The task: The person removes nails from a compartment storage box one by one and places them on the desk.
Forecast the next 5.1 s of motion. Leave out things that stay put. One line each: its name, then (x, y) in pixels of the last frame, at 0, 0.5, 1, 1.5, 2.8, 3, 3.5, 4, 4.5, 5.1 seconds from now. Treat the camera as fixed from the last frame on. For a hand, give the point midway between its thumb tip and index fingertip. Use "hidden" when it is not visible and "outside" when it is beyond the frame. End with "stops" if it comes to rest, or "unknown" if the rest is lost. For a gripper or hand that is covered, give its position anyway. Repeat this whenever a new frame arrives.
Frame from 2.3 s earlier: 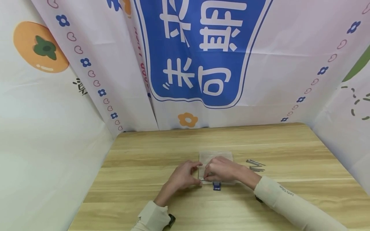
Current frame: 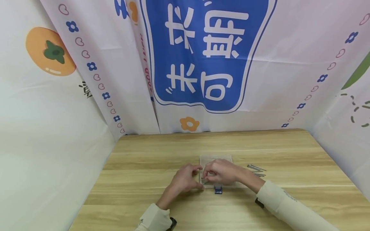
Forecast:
metal nail: (204, 178) (212, 171) (234, 169) (251, 167) hidden hidden hidden hidden hidden hidden
right hand: (200, 178) (209, 172) (231, 170) (248, 171) (221, 170) (218, 172) (217, 177) stops

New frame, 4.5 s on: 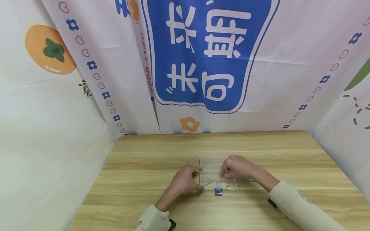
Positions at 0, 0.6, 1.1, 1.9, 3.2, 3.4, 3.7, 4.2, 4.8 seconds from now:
metal nail: hidden (222, 178) (224, 178) (224, 178) (264, 181) (264, 181) (264, 181) hidden hidden
right hand: (216, 178) (217, 178) (220, 178) (220, 177) (202, 185) (201, 185) (201, 186) (212, 171) (213, 177)

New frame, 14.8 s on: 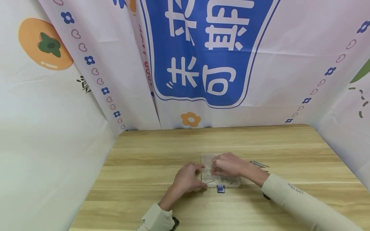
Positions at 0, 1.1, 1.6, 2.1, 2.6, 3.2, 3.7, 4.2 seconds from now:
metal nail: (212, 175) (211, 176) (212, 176) (213, 173) (221, 163) (252, 163) (258, 163) (256, 163)
right hand: (209, 174) (214, 173) (214, 175) (212, 173) (220, 166) (249, 166) (257, 169) (252, 166)

